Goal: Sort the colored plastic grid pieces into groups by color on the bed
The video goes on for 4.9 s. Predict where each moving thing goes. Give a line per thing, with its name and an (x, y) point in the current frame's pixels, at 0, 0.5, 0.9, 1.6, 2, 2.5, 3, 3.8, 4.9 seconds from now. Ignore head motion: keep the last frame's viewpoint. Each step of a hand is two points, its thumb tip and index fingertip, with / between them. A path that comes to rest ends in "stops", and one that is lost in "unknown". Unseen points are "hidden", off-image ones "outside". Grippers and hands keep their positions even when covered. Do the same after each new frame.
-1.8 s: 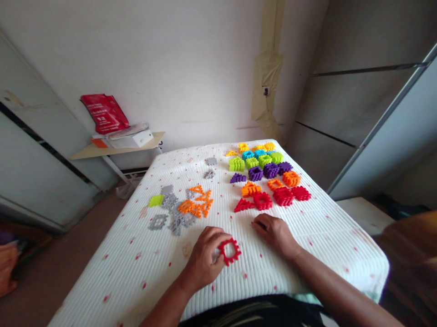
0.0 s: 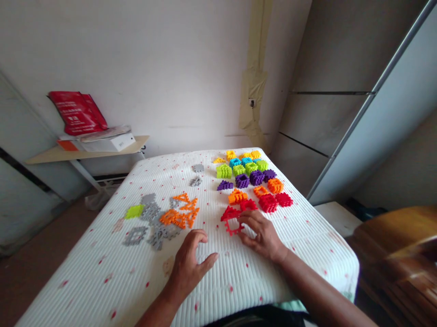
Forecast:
red square frame piece: (234, 224) (250, 205) stops
orange triangle piece: (191, 217) (191, 217) (191, 217) (191, 217) (191, 217) (195, 215) (204, 230) (205, 231) (210, 230)
left hand: (214, 252)/(207, 244) (216, 254)/(209, 245) (216, 255)/(209, 247) (177, 225)/(184, 219) (184, 209)/(188, 208) (187, 209)/(189, 206) (212, 237)/(210, 239) (197, 234)/(201, 229) (201, 239)/(204, 240)
right hand: (242, 234)/(237, 224) (255, 210)/(251, 204) (255, 211)/(251, 205) (237, 244)/(238, 248) (237, 245)/(239, 251) (236, 246)/(239, 248) (236, 245)/(239, 248) (236, 244)/(239, 248) (220, 231)/(220, 236)

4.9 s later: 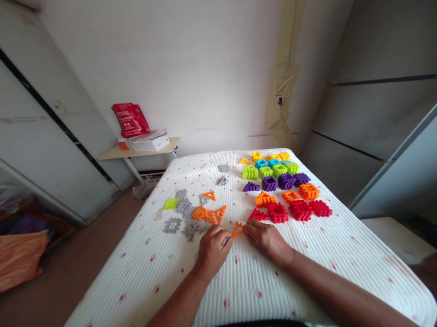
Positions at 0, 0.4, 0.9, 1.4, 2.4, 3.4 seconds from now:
orange triangle piece: (237, 230) (243, 221) (265, 195) stops
left hand: (228, 237)/(232, 239) (228, 234)/(230, 231) (229, 234)/(231, 233) (229, 234)/(231, 234) (164, 219)/(165, 218) (151, 210)/(151, 211)
right hand: (247, 232)/(247, 237) (255, 220)/(253, 226) (273, 193)/(272, 196) (273, 194)/(272, 198) (238, 244)/(242, 250) (237, 242)/(242, 249)

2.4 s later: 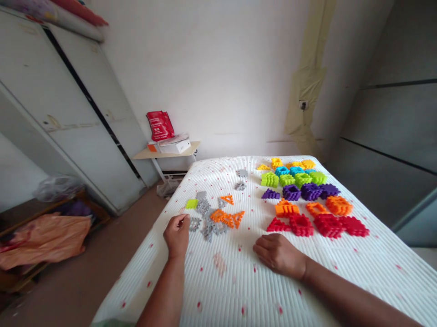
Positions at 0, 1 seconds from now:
left hand: (186, 217)/(187, 216) (175, 207)/(174, 208)

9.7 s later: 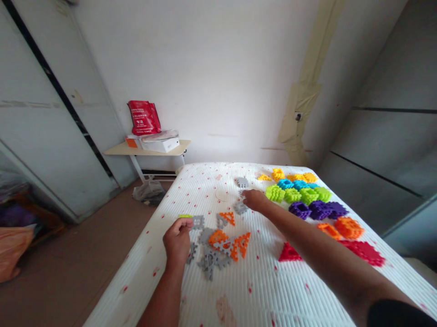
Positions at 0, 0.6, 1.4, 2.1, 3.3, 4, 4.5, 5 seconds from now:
gray square grid piece: (231, 198) (245, 189) (243, 191) stops
gray square tile piece: (205, 236) (205, 236) (205, 236) (205, 236) hidden (238, 176) (241, 179) (240, 181)
left hand: (188, 226)/(192, 222) (188, 227)/(192, 222) (187, 226)/(191, 222) (188, 226)/(191, 223) (179, 224)/(181, 216) (179, 222)/(181, 218) stops

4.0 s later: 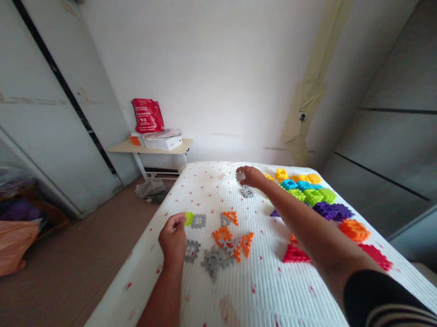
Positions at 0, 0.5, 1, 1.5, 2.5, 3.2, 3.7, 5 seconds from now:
gray square grid piece: (199, 221) (199, 221) (199, 221) (199, 221) (199, 221) (199, 221) (198, 222) (222, 210)
lime green square piece: (188, 218) (188, 218) (188, 218) (188, 218) (188, 218) (188, 218) (188, 218) (208, 215)
left hand: (182, 220)/(184, 216) (184, 221)/(185, 216) (185, 220)/(186, 217) (186, 221)/(186, 218) (186, 220)/(188, 217) (176, 221)/(179, 216) (176, 226)/(180, 216) (192, 220)/(194, 215)
right hand: (243, 182)/(237, 172) (248, 183)/(241, 176) (248, 183)/(239, 175) (253, 199)/(245, 190) (250, 199)/(246, 190) (228, 204)/(226, 197) (200, 229)/(198, 216) (228, 214)/(221, 210)

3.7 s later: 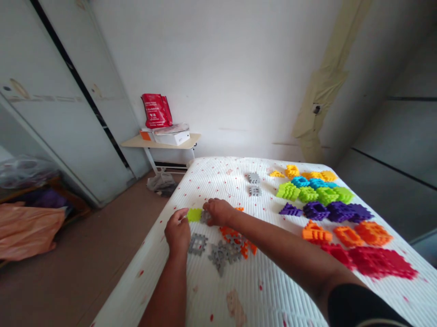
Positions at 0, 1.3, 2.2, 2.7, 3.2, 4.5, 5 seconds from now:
gray square grid piece: (206, 216) (230, 206) (255, 187) (255, 189) hidden (255, 189) (255, 189)
lime green square piece: (195, 214) (216, 211) (211, 215) stops
gray square frame piece: (197, 243) (197, 243) (197, 243) (197, 243) (197, 243) (260, 208) (258, 210)
left hand: (185, 219)/(188, 210) (200, 215)/(202, 210) (206, 224)/(209, 218) (205, 222)/(208, 218) (172, 214)/(171, 212) (224, 228)/(231, 223) (227, 232)/(233, 225)
right hand: (208, 224)/(206, 210) (236, 210)/(229, 206) (260, 193)/(253, 183) (259, 194)/(252, 186) (242, 197)/(238, 189) (266, 209)/(258, 204) (263, 216)/(255, 204)

